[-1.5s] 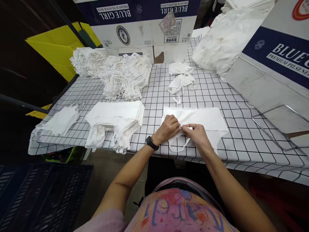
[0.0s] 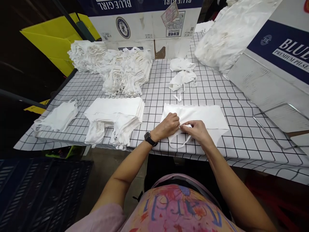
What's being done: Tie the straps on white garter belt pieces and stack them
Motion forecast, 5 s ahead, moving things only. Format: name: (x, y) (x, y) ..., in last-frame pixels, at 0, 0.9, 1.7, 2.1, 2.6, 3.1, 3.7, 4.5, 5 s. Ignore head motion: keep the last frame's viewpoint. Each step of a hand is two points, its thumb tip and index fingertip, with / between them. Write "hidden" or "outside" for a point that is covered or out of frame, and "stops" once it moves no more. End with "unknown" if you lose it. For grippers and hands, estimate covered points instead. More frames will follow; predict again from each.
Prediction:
white garter belt piece with straps: (197, 117) (196, 117) (196, 117) (196, 117) (195, 120) (192, 120) (191, 117) stops
left hand: (179, 124)/(176, 128) (180, 123)/(179, 126) (179, 122)/(178, 128) (182, 123)/(181, 127) (180, 123)/(180, 126) (160, 121)/(167, 120) (161, 123)/(167, 121) (162, 114)/(163, 107) (163, 110)/(162, 102)
right hand: (181, 126)/(181, 128) (182, 125)/(184, 129) (182, 124)/(183, 126) (185, 122)/(188, 126) (179, 130)/(179, 136) (191, 134)/(185, 128) (185, 133)/(175, 123) (199, 124)/(201, 116) (215, 115)/(218, 106)

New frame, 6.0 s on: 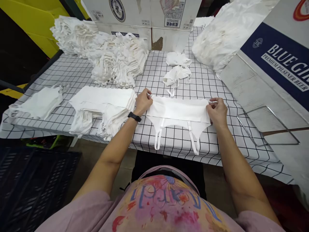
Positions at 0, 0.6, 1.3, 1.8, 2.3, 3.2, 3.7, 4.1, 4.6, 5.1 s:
white garter belt piece with straps: (180, 112) (178, 111) (179, 110) (187, 91) (124, 152) (114, 103) (116, 103) (113, 101) (113, 100) (103, 100)
left hand: (149, 100)/(152, 95) (151, 101)/(151, 95) (150, 97)/(143, 95) (139, 73)/(127, 70) outside (80, 88)/(76, 88) (85, 88)/(84, 88) (82, 95)/(84, 88) (82, 92)/(87, 91) (126, 89)/(130, 86)
right hand: (208, 106)/(210, 101) (207, 105)/(209, 98) (215, 103)/(214, 100) (247, 85)/(251, 77) (177, 150)/(179, 142) (128, 91)/(128, 90) (129, 92)/(130, 91) (118, 106)/(115, 101) (117, 114)/(115, 104) (162, 108)/(159, 103)

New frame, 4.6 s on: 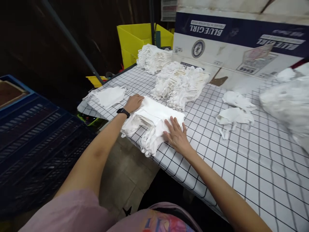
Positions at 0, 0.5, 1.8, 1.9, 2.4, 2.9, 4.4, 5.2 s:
white garter belt piece with straps: (235, 117) (235, 117) (238, 139) (235, 139) (231, 143) (228, 147) (247, 154) (259, 156)
left hand: (141, 100)/(144, 100) (186, 115)/(188, 112) (229, 143)/(229, 143) (228, 139)/(228, 139) (236, 139)/(229, 141) (232, 137)/(226, 140) (261, 148)/(252, 147) (256, 144)/(253, 147)
right hand: (164, 132)/(164, 121) (213, 148)/(210, 140) (258, 149)/(250, 148) (262, 149)/(253, 148) (264, 149)/(254, 152) (249, 151)/(245, 147) (279, 156)/(267, 156) outside

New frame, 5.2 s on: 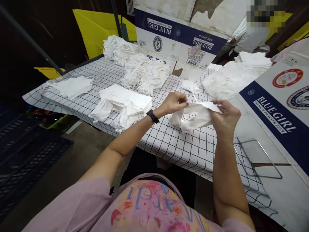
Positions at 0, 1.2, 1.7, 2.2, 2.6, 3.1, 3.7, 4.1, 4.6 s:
white garter belt piece with straps: (194, 115) (190, 145) (189, 145) (194, 145) (205, 146) (206, 140) (177, 130) (173, 128) (172, 124)
left hand: (187, 104)/(186, 106) (162, 144)/(167, 147) (170, 139)/(171, 140) (168, 145)/(169, 146) (176, 134)/(173, 132) (177, 147)/(174, 144) (167, 125)/(173, 120) (165, 124)/(170, 117) (168, 121)/(176, 118)
right hand: (208, 107)/(209, 102) (216, 157)/(217, 154) (212, 161)/(211, 160) (224, 145)/(220, 147) (231, 137)/(227, 138) (229, 131)/(228, 127) (203, 131)/(205, 128) (176, 133)/(176, 134) (185, 126)/(185, 122)

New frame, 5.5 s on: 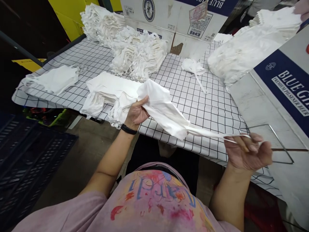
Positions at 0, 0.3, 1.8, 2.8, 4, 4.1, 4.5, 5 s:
white garter belt piece with straps: (163, 110) (161, 111) (165, 113) (164, 117) stops
left hand: (148, 96)/(151, 86) (147, 99)/(153, 93) (148, 105)/(145, 101) (149, 116)/(147, 114) stops
right hand: (267, 140)/(253, 140) (236, 134)/(246, 131) (209, 145)/(204, 144) (188, 128)/(187, 127) (209, 122)/(210, 123) (212, 127)/(216, 128) (217, 139)/(223, 134) (193, 130)/(191, 129)

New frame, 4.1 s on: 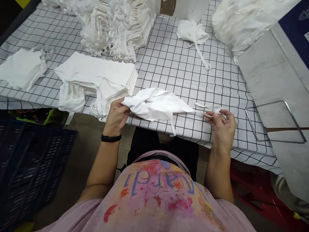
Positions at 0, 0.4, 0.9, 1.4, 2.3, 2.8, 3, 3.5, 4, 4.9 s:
white garter belt piece with straps: (157, 104) (156, 105) (157, 105) (157, 108) (174, 99) (191, 95) (204, 78) (247, 51) (217, 66) (182, 95)
left hand: (137, 105)/(134, 101) (137, 104)/(133, 102) (138, 104)/(134, 102) (129, 102)/(127, 95) (160, 101)/(161, 74) (166, 66)/(164, 78) (196, 93)/(192, 20) (164, 95)/(162, 100) (145, 74)/(144, 80) (171, 106)/(175, 103)
right hand: (214, 111)/(220, 111) (220, 124)/(227, 118) (193, 117)/(190, 116) (195, 118)/(195, 120) (196, 87)/(192, 94) (231, 69)/(219, 76) (273, 31)/(246, 45) unknown

